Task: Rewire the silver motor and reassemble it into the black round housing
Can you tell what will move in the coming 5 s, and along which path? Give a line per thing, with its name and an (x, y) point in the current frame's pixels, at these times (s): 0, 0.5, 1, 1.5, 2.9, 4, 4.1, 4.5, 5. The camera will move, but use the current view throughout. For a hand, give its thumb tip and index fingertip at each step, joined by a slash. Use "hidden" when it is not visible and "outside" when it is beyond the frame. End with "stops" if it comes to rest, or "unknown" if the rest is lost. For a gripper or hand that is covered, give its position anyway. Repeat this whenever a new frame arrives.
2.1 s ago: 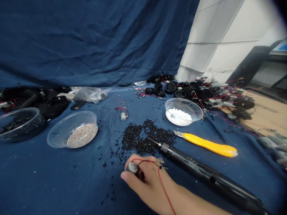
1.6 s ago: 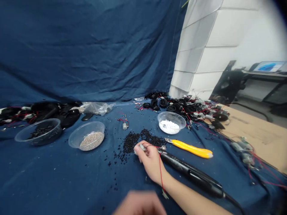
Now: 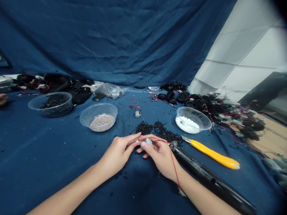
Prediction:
silver motor with red wires: (148, 142) (156, 138) (155, 141) (147, 148) (143, 160) (145, 159) (145, 158) (144, 157) (143, 155)
right hand: (141, 142)/(138, 141) (154, 130)/(150, 134) (154, 133)/(150, 141) (142, 144)/(143, 152) (136, 164)/(142, 167) (137, 161)/(142, 166) (137, 162)/(142, 166) (136, 163)/(143, 166) (137, 160)/(144, 166)

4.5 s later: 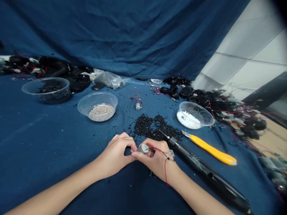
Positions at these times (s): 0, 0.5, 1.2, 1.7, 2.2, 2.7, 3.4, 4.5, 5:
silver motor with red wires: (143, 149) (142, 147) (142, 149) (142, 149) (140, 149) (136, 152) (137, 147) (138, 148) (138, 145)
left hand: (137, 154)/(134, 156) (137, 153)/(132, 158) (139, 154)/(132, 157) (138, 155)/(132, 157) (134, 155)/(138, 145) (131, 155)/(138, 145) (130, 153)/(136, 138) (136, 153)/(135, 144) (136, 152)/(132, 147)
right hand: (135, 154)/(141, 157) (136, 151)/(143, 157) (136, 153)/(141, 154) (135, 152)/(142, 156) (133, 152)/(139, 151) (133, 152)/(139, 154) (135, 150)/(137, 149) unknown

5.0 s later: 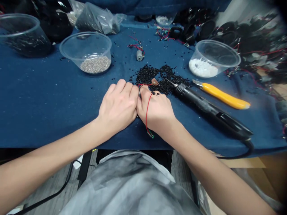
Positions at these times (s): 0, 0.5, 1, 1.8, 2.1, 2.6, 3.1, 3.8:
silver motor with red wires: (139, 93) (139, 91) (157, 78) (139, 76) (139, 82) (147, 93) (150, 97) (148, 103)
yellow utility knife: (222, 96) (222, 96) (222, 96) (213, 89) (236, 82) hidden hidden (210, 119)
left hand: (137, 98)/(133, 96) (138, 101)/(137, 94) (153, 89)/(163, 61) (151, 80)/(147, 90) (151, 85)/(143, 91) (158, 99)/(157, 86) (157, 101)/(160, 88) (159, 107)/(148, 110)

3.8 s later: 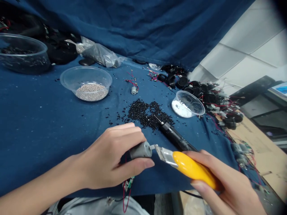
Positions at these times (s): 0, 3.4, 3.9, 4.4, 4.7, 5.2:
silver motor with red wires: (141, 151) (143, 155) (143, 152) (143, 155) (137, 146) (115, 92)
yellow utility knife: (191, 167) (185, 164) (197, 165) (209, 166) (212, 134) (217, 142)
left hand: (151, 158)/(140, 157) (154, 164)/(151, 153) (152, 159)/(150, 149) (154, 164)/(153, 150) (144, 150)/(149, 140) (123, 99)/(127, 76)
right hand: (190, 181)/(186, 158) (185, 177)/(182, 156) unknown

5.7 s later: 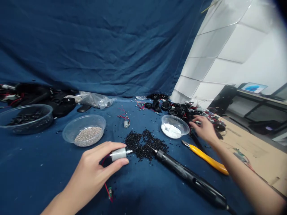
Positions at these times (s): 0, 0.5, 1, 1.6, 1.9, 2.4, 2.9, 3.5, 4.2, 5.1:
silver motor with red wires: (118, 155) (113, 151) (126, 159) (127, 161) (127, 160) (129, 162) hidden hidden hidden hidden
black round housing: (196, 124) (137, 141) (138, 154) (137, 159) (138, 158) (138, 161) (138, 165) (133, 169) (132, 170) (137, 169)
left hand: (125, 157)/(124, 148) (117, 154)/(112, 148) (126, 164)/(125, 158) (127, 165)/(127, 159) (129, 165)/(128, 162) (132, 165)/(133, 165) (130, 162)/(134, 162) (133, 169)/(128, 171) (127, 175)/(127, 171) (133, 182)/(136, 178)
right hand: (191, 122)/(192, 123) (144, 131)/(142, 135) (140, 140)/(130, 147) (139, 142)/(130, 152) (138, 142)/(130, 153) (140, 146)/(128, 155) (119, 181)/(130, 147) (114, 179)/(127, 154) (111, 181)/(124, 155) (119, 189)/(125, 160)

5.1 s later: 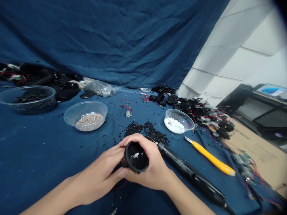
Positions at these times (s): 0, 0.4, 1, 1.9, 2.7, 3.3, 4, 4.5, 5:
black round housing: (136, 157) (137, 158) (133, 163) (133, 169) (90, 103) (111, 140) (112, 136) (117, 140) (123, 143)
left hand: (131, 169)/(134, 166) (128, 171)/(137, 158) (130, 164)/(127, 161) (129, 166)/(127, 165) (105, 118)/(105, 115) (115, 148)/(128, 131) (120, 144)/(125, 131) unknown
right hand: (117, 174)/(124, 147) (114, 173)/(127, 145) (113, 171)/(123, 148) (114, 179)/(123, 152) (144, 135)/(143, 130) (139, 142)/(140, 142) (140, 137)/(141, 141) (144, 140)/(143, 141) (142, 144)/(143, 145)

